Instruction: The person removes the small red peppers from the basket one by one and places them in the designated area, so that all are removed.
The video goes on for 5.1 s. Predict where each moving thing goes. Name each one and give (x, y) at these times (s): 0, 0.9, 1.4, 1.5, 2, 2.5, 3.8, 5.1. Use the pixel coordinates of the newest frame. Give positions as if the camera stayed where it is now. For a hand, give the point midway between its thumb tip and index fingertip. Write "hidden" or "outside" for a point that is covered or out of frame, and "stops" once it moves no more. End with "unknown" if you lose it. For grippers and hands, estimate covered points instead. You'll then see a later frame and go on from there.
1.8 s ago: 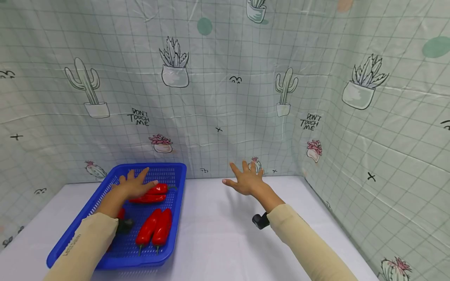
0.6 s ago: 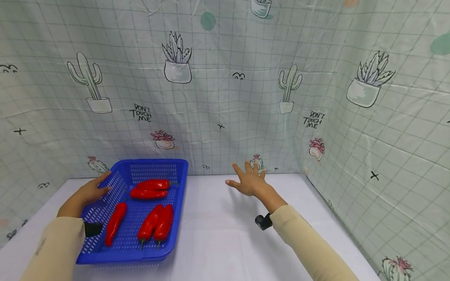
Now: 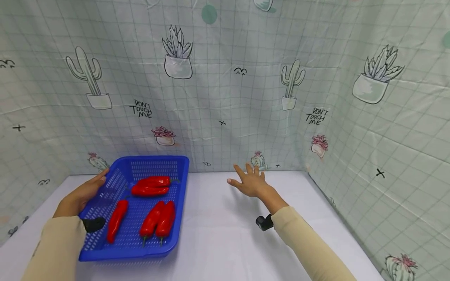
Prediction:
blue plastic basket: (131, 208) (143, 208) (146, 207) stops
small red pepper: (117, 219) (117, 219) (117, 219) (117, 219) (117, 219) (117, 219) (119, 212) (146, 166)
left hand: (109, 172) (120, 172) (124, 172) stops

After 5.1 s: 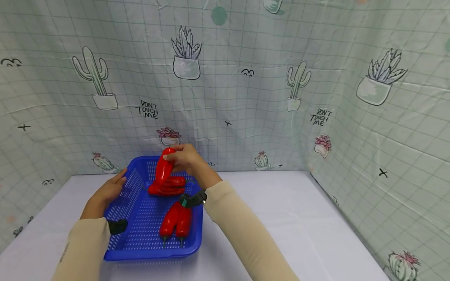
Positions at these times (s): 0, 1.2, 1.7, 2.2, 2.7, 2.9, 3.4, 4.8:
small red pepper: (164, 167) (203, 161) (215, 168) (220, 183) (221, 194) (221, 197) (221, 200) (220, 196)
right hand: (169, 154) (206, 150) (217, 156) (221, 171) (222, 182) (222, 185) (221, 186) (238, 165)

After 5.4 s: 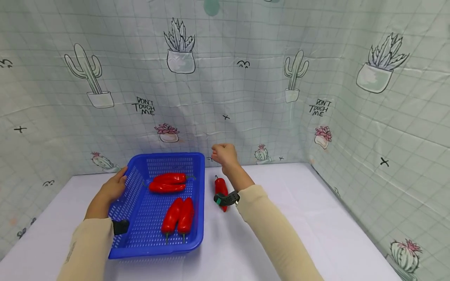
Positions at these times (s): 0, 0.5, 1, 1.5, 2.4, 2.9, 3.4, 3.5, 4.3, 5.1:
small red pepper: (167, 188) (167, 188) (167, 188) (167, 188) (167, 188) (167, 188) (167, 188) (167, 188) (155, 189) (150, 192)
right hand: (216, 146) (199, 146) (186, 152) (180, 160) (178, 165) (172, 165) (164, 172) (164, 175) (158, 185) (150, 194)

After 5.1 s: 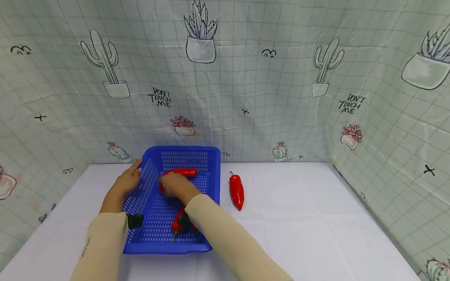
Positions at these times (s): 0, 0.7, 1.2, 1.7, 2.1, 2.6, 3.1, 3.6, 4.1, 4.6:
small red pepper: (165, 188) (170, 193) (166, 186) (170, 171) (178, 169) (186, 170) (198, 163) (218, 160) (231, 167) (240, 173)
right hand: (164, 188) (165, 184) (164, 175) (172, 161) (180, 158) (186, 159) (199, 152) (217, 149) (230, 155) (238, 161)

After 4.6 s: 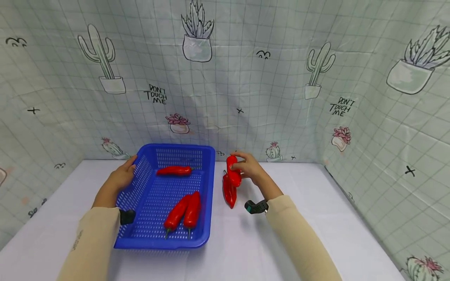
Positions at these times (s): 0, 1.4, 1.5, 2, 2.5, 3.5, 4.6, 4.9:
small red pepper: (233, 171) (238, 185) stops
right hand: (232, 160) (241, 174) (242, 174) (244, 172) (253, 162) (233, 141) (196, 148) (191, 153)

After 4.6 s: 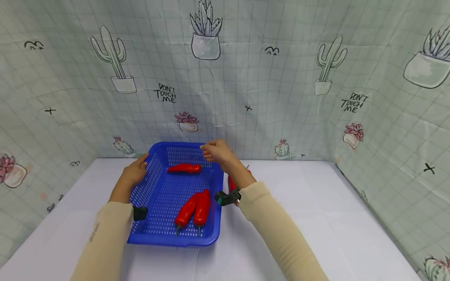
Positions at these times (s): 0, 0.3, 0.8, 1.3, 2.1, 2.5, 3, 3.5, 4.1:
small red pepper: (186, 169) (186, 169) (186, 169) (186, 169) (186, 169) (182, 169) (182, 177) (175, 172) (174, 165)
right hand: (205, 147) (200, 151) (190, 156) (183, 157) (179, 164) (183, 171) (187, 174) (177, 175) (173, 164)

